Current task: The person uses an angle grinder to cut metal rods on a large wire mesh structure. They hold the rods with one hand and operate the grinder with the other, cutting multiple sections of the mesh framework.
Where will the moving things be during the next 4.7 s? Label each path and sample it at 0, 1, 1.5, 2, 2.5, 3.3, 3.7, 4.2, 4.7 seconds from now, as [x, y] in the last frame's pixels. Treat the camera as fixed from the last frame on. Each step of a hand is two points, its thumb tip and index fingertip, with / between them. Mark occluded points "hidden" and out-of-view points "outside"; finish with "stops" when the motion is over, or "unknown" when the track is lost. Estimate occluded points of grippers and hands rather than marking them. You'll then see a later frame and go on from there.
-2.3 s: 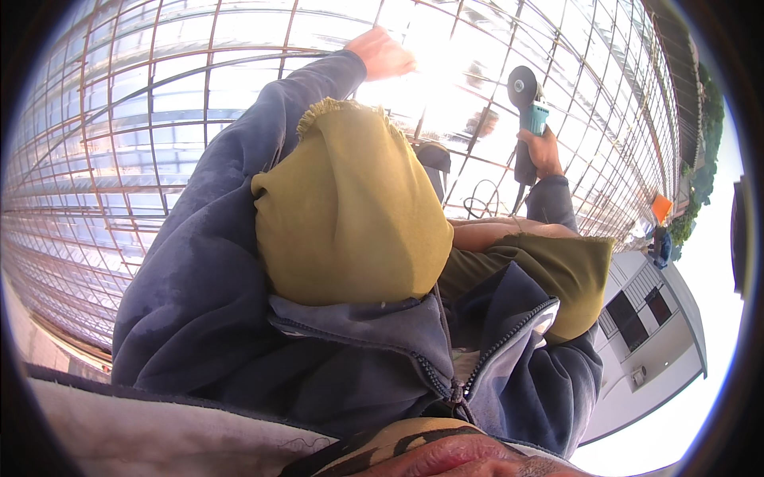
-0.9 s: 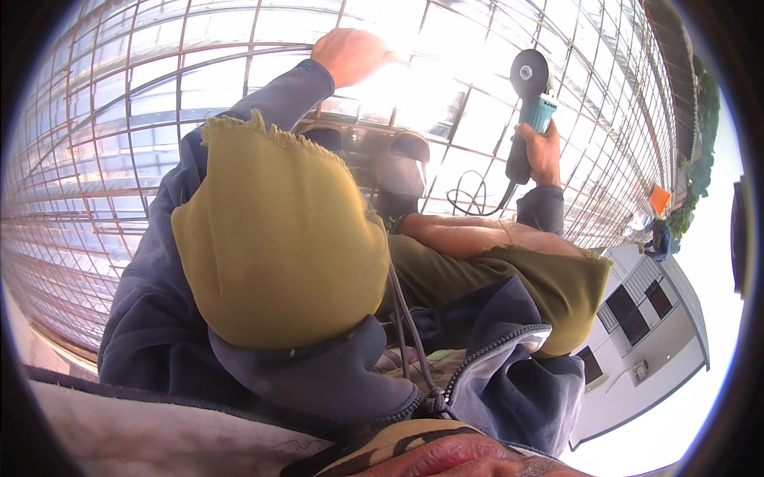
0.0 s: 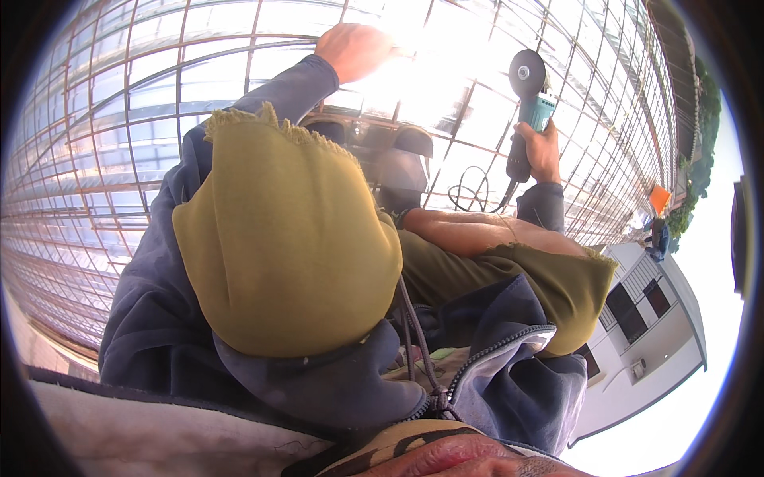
teal and black angle grinder: [534, 116] [534, 114] [534, 114] [535, 114] [534, 114] [549, 133] [586, 157] [590, 161] [606, 108]
bunch of long thin metal rods: [313, 43] [315, 41] [316, 42] [316, 42] [317, 41] [313, 36] [354, 34] [297, 45] [209, 76]
left hand: [400, 50]/[381, 47] [403, 50]/[383, 47] [403, 51]/[383, 47] [405, 50]/[385, 46] [405, 50]/[384, 45] [406, 31]/[383, 29] [434, 48]/[413, 44] [446, 74]/[431, 71] [398, 82]/[377, 85]
right hand: [520, 126]/[525, 119] [521, 124]/[525, 118] [520, 124]/[524, 119] [520, 124]/[524, 119] [521, 124]/[524, 119] [534, 137]/[539, 133] [571, 153]/[569, 150] [578, 159]/[567, 152] [559, 97]/[547, 94]

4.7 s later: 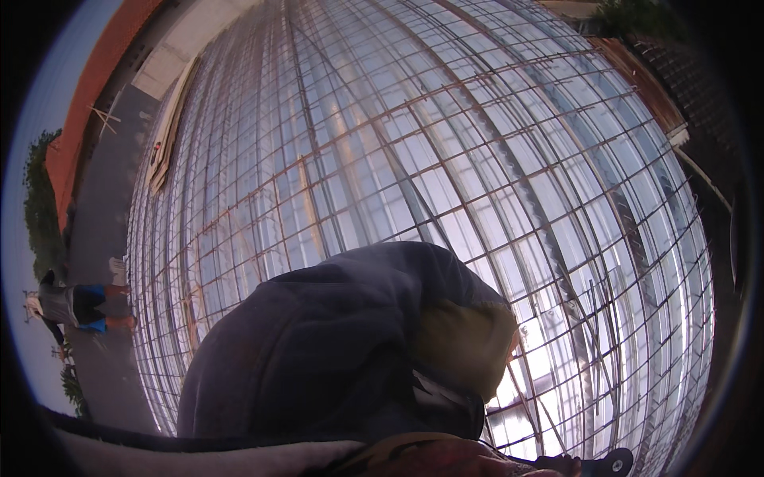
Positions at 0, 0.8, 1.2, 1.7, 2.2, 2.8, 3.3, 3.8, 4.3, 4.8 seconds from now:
teal and black angle grinder: [593, 466] outside outside outside outside outside outside outside [581, 473] outside
bunch of long thin metal rods: [439, 229] [475, 259] [519, 351] [493, 276] [512, 341] [492, 317] [502, 310] [435, 241] [459, 246] [456, 246]
left hand: [497, 359]/[486, 349] [528, 373]/[519, 362] [540, 399]/[527, 390] [540, 376]/[534, 367] [547, 421]/[547, 418] [477, 312]/[491, 307] [494, 312]/[504, 310] [479, 325]/[466, 316] [503, 323]/[494, 314] [494, 318]/[486, 307]
right hand: [570, 443]/[564, 439] [567, 471]/[562, 465] outside outside outside outside outside [547, 476]/[543, 471] [564, 455]/[560, 451] [562, 456]/[559, 451]

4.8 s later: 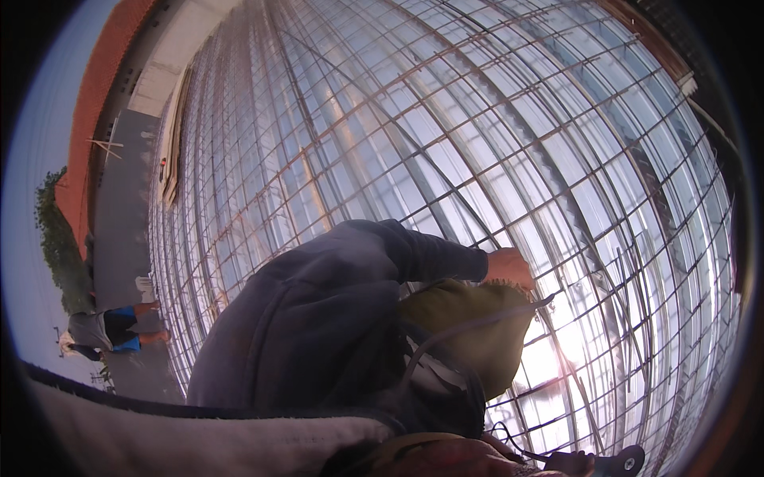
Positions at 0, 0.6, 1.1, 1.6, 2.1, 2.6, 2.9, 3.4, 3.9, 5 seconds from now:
teal and black angle grinder: [600, 464] outside outside [572, 432] [573, 416] [580, 410] stops
bunch of long thin metal rods: [480, 223] [535, 315] [537, 303] [537, 294] [533, 276] [526, 265] stops
left hand: [527, 296]/[518, 284] [546, 341]/[537, 329] [544, 328]/[540, 316] [541, 315]/[542, 303] [551, 307]/[546, 295] [553, 307]/[546, 296] [554, 309]/[546, 296] [555, 308]/[548, 296] [555, 309]/[549, 300] [556, 310]/[549, 302]
right hand: [598, 438]/[596, 432] outside [568, 472]/[569, 471] [561, 430]/[565, 429] [560, 417]/[568, 416] [567, 411]/[575, 411] stops

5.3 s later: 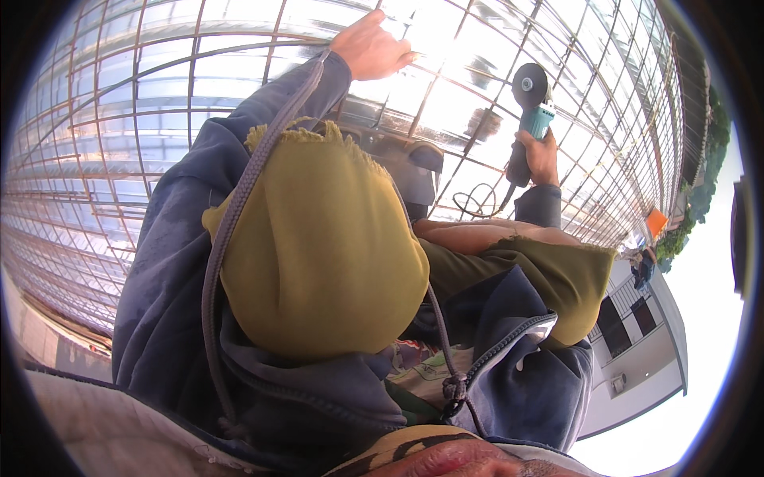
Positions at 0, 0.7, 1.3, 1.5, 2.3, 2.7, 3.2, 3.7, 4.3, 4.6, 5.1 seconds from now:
teal and black angle grinder: [534, 123] [533, 122] [533, 122] [532, 121] [531, 121] [531, 129] [531, 138] [586, 169] [600, 177] [592, 153] [614, 182]
bunch of long thin metal rods: [325, 44] [326, 43] [326, 42] [325, 42] [326, 42] [326, 42] [325, 42] [322, 43] outside [175, 27] [148, 54]
left hand: [412, 55]/[395, 52] [411, 55]/[395, 52] [413, 55]/[396, 53] [413, 55]/[395, 53] [412, 54]/[394, 52] [414, 55]/[395, 53] [413, 56]/[397, 53] [410, 51]/[394, 52] [351, 11]/outside [234, 18]/[226, 15] [224, 40]/[216, 34]

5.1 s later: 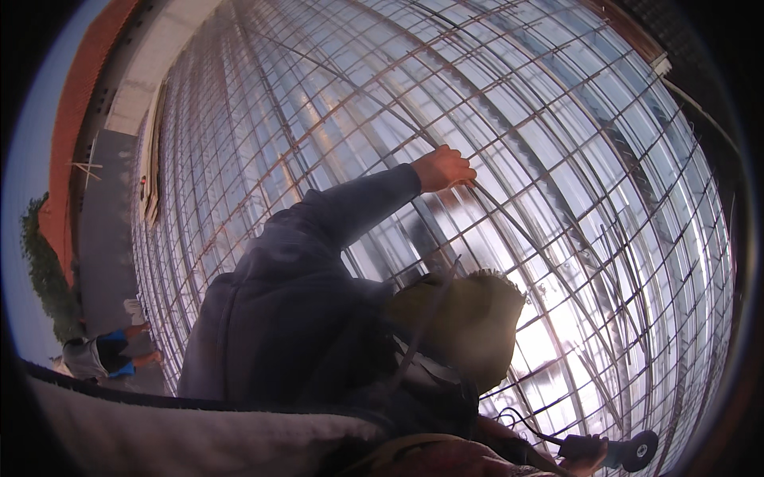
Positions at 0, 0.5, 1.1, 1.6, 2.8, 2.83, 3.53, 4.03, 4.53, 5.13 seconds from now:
teal and black angle grinder: [610, 453] [603, 470] [591, 476] [585, 476] [580, 383] stops
bunch of long thin metal rods: [432, 143] [535, 258] [532, 273] [538, 283] [501, 237] stops
left hand: [468, 189]/[467, 180] [546, 282]/[545, 273] [546, 298]/[547, 288] [563, 321]/[565, 313] [539, 286]/[526, 271] stops
right hand: [612, 420]/[607, 413] [596, 462]/[597, 458] [585, 469]/[587, 465] [578, 470]/[581, 465] [566, 386]/[574, 386] stops

